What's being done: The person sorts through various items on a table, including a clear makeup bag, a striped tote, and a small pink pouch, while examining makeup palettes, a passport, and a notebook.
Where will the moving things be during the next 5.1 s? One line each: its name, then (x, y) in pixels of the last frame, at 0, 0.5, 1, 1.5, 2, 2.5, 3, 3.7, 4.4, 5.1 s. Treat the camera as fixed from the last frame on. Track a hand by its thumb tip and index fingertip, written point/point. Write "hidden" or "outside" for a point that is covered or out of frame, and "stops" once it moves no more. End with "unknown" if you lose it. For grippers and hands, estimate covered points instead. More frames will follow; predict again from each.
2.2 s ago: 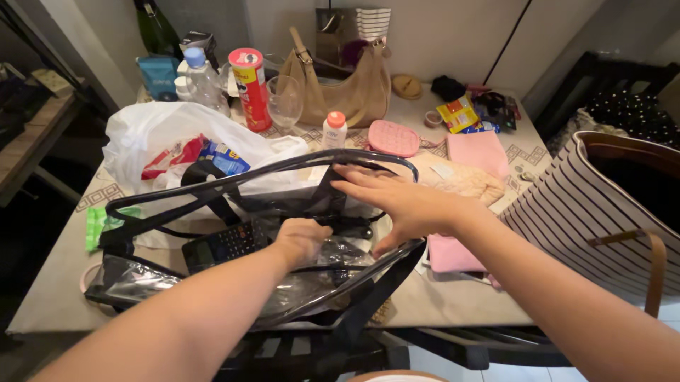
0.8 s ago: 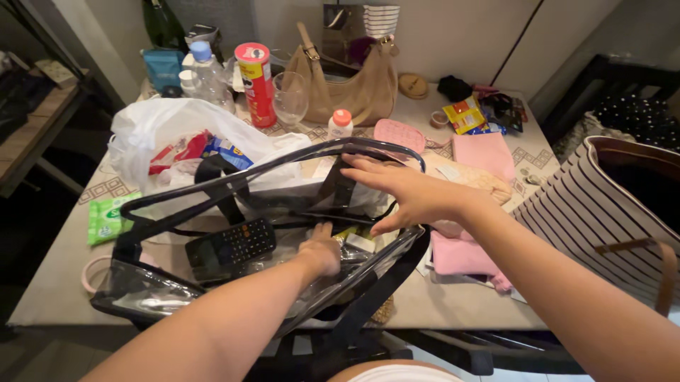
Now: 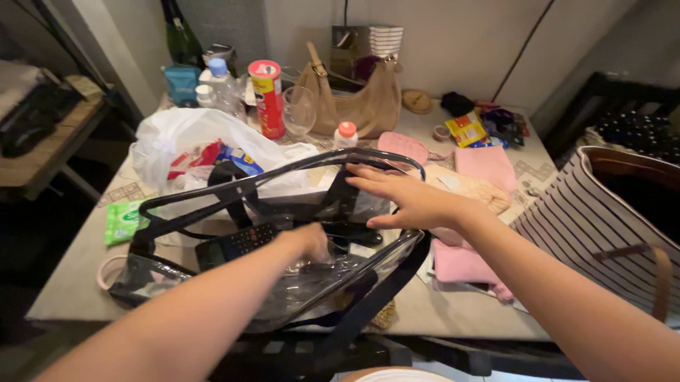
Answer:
clear plastic bag with black straps: (276, 244) (289, 250) (295, 245) (289, 245) (299, 242) (302, 236) (303, 235) (285, 238) (282, 241) (263, 252)
yellow paper strip: (342, 201) (339, 180) (336, 125) (271, 128) (264, 134) (277, 155) hidden hidden hidden hidden
left hand: (323, 260)/(316, 247) (314, 189)/(317, 184) (291, 245)/(285, 208) (284, 295)/(255, 186) (273, 319)/(241, 194) (268, 299)/(225, 191) (265, 283)/(227, 184) (362, 232)/(363, 228) (344, 259)/(345, 247) (341, 251)/(339, 239)
right hand: (373, 228)/(348, 180) (358, 205)/(341, 168) (370, 142)/(362, 136) (303, 129)/(296, 121) (291, 125)/(282, 124) (304, 143)/(299, 143) (287, 138)/(270, 130) (375, 188)/(372, 174) (399, 189)/(402, 188) (388, 194)/(391, 189)

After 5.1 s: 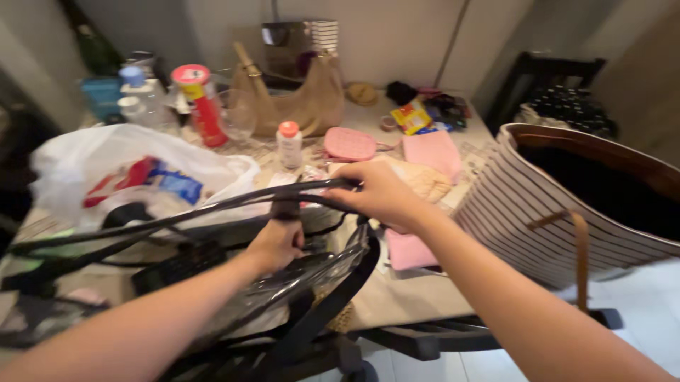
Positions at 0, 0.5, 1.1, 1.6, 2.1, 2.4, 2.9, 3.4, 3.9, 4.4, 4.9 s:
clear plastic bag with black straps: (207, 271) (237, 263) stops
small black flashlight: hidden (272, 143) (276, 113) (240, 109) outside outside outside outside outside (112, 162) (113, 174)
left hand: (301, 256)/(298, 244) (269, 155)/(270, 134) (270, 122)/(268, 99) (237, 120)/(240, 100) outside outside unknown
right hand: (327, 197)/(332, 192) (301, 156)/(290, 133) (315, 103)/(313, 102) (289, 90)/(274, 121) outside outside outside outside outside outside (204, 112)/(197, 90)

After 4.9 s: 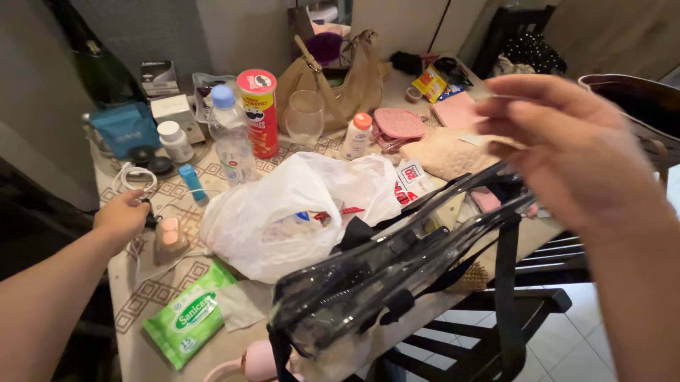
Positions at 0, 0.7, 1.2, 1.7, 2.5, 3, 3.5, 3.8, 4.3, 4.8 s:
clear plastic bag with black straps: (404, 271) (404, 271) (425, 251) (404, 244) (412, 255) (429, 255) (430, 248) (430, 248) (436, 247) (444, 248)
left hand: (149, 205)/(145, 192) (273, 148)/(273, 124) (487, 234)/(491, 192) (461, 287)/(429, 181) (446, 311)/(428, 202) (447, 311)/(430, 205) (449, 298)/(428, 201) (440, 294)/(421, 198) (442, 287)/(426, 193) (443, 275)/(424, 195)
right hand: (520, 109)/(500, 88) (549, 247)/(516, 228) (595, 257)/(545, 264) (467, 236)/(461, 243) (432, 244)/(419, 229) (441, 249)/(426, 228) (432, 240)/(422, 242) (419, 219)/(412, 218) (410, 218)/(413, 205) (412, 219)/(404, 215)

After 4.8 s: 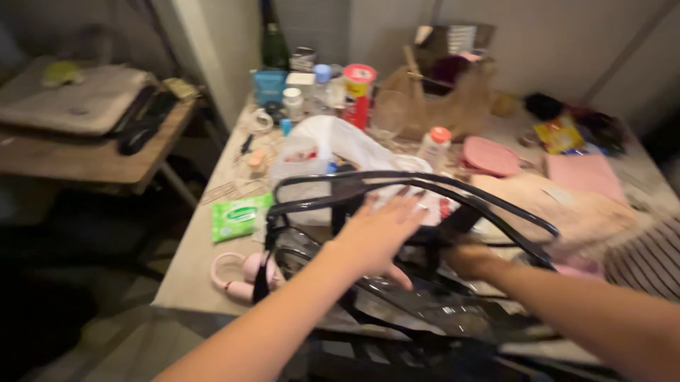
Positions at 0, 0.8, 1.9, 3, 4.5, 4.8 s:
clear plastic bag with black straps: (409, 260) (419, 271) (431, 250) (436, 241) (418, 262) (418, 262)
left hand: (404, 290)/(424, 209) (557, 246)/(544, 221) (451, 266)/(455, 270) (442, 267)/(445, 269) (342, 154)/(341, 149) (428, 149)/(428, 141)
right hand: (447, 256)/(442, 248) (579, 219)/(564, 217) (533, 244)/(522, 225) (531, 241)/(522, 215) (626, 227)/(629, 232) (668, 316)/outside

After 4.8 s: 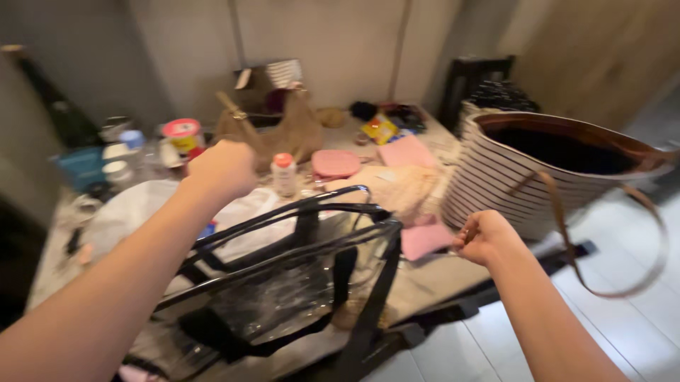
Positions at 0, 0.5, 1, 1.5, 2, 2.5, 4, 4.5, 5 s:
pink zippered coin purse: (427, 240) (427, 240) (412, 245) (438, 229) (531, 164) (534, 145) (562, 126) (474, 161) (494, 169)
left hand: (243, 178)/(243, 172) (386, 163)/(390, 154) (423, 194)/(418, 190) (462, 196)/(462, 188) (505, 152)/(508, 133) (498, 128)/(488, 111) (496, 128)/(484, 130) (457, 151)/(435, 125) (475, 159)/(447, 134)
right hand: (467, 226)/(474, 224) (468, 212)/(467, 217) (413, 235)/(419, 235) (437, 229)/(446, 228) (490, 160)/(484, 153) (502, 130)/(495, 134) (525, 90)/(513, 94) (446, 128)/(439, 119) (467, 145)/(447, 121)

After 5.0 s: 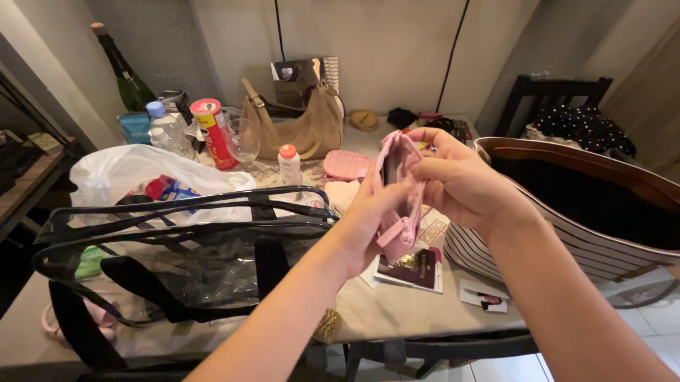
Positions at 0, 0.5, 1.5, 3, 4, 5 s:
clear plastic bag with black straps: (191, 260) (191, 260) (191, 260) (191, 260) (191, 260) (208, 261)
pink zippered coin purse: (397, 196) (386, 200) (383, 198) (409, 231) (401, 250) (376, 278)
left hand: (408, 183)/(401, 150) (381, 203)/(364, 154) (390, 199)/(354, 162) (384, 194)/(431, 204) (382, 224)/(378, 230) (226, 265)/(207, 226)
right hand: (412, 166)/(404, 135) (413, 182)/(410, 147) (413, 181)/(422, 137) (413, 206)/(421, 216) (434, 241)/(431, 210) (394, 266)/(398, 242)

